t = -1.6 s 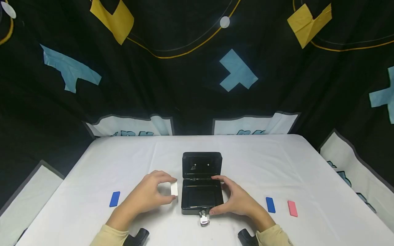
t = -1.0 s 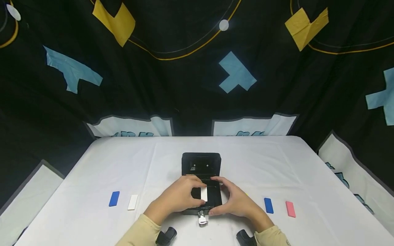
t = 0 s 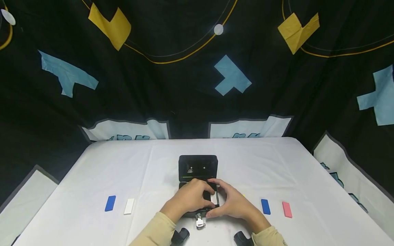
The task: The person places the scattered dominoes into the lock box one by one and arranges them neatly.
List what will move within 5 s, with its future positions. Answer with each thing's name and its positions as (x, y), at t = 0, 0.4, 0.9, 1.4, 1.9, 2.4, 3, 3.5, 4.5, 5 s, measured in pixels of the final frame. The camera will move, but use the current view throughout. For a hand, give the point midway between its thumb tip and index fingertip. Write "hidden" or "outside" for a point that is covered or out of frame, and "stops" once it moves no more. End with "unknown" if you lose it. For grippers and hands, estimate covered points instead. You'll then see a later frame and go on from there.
white domino: (129, 206) (129, 206) (129, 206) (129, 206) (129, 205) (143, 194) (192, 192) (203, 197) (207, 198) (207, 198)
left hand: (210, 199) (203, 194) (162, 196) (131, 205) (128, 205) (141, 195) (188, 193) (200, 197) (200, 193) (183, 191)

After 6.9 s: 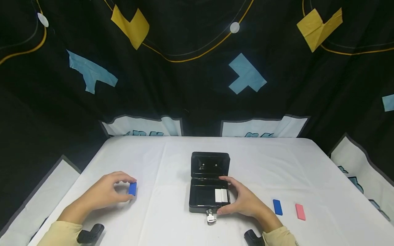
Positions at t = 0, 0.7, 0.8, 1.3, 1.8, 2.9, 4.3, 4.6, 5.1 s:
blue domino: (132, 189) (181, 188) (189, 190) (209, 194) (213, 195) stops
yellow domino: hidden hidden hidden hidden hidden hidden (246, 191) (227, 190) (204, 193)
left hand: (132, 189) (178, 188) (186, 189) (204, 194) (208, 197) (195, 191) stops

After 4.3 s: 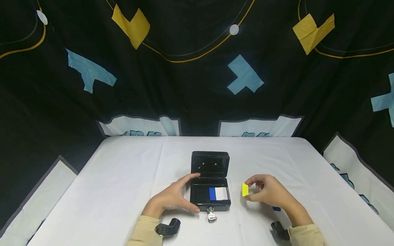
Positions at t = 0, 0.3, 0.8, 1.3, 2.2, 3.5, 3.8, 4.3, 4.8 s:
yellow domino: (245, 189) (227, 188) (204, 191) (195, 193) stops
blue domino: (276, 208) (276, 208) (276, 208) (276, 208) (276, 208) (275, 203) (275, 203) (266, 195) (245, 189)
right hand: (240, 191) (223, 189) (200, 192) (191, 193) (206, 184) (266, 203) (266, 202) (257, 195) (236, 190)

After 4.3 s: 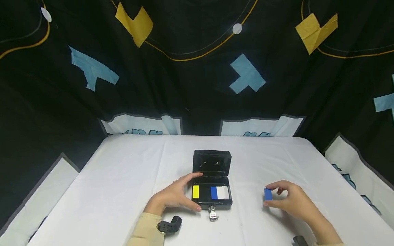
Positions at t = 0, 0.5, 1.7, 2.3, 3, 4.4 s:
blue domino: (268, 195) (247, 188) (209, 190) (202, 192) stops
right hand: (259, 195) (238, 189) (202, 190) (195, 192) (195, 193) (238, 186)

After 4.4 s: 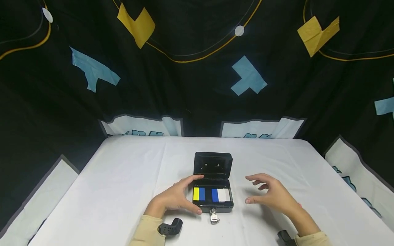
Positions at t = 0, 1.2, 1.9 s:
pink domino: hidden (299, 208) (275, 194)
right hand: (240, 188) (287, 207) (264, 194)

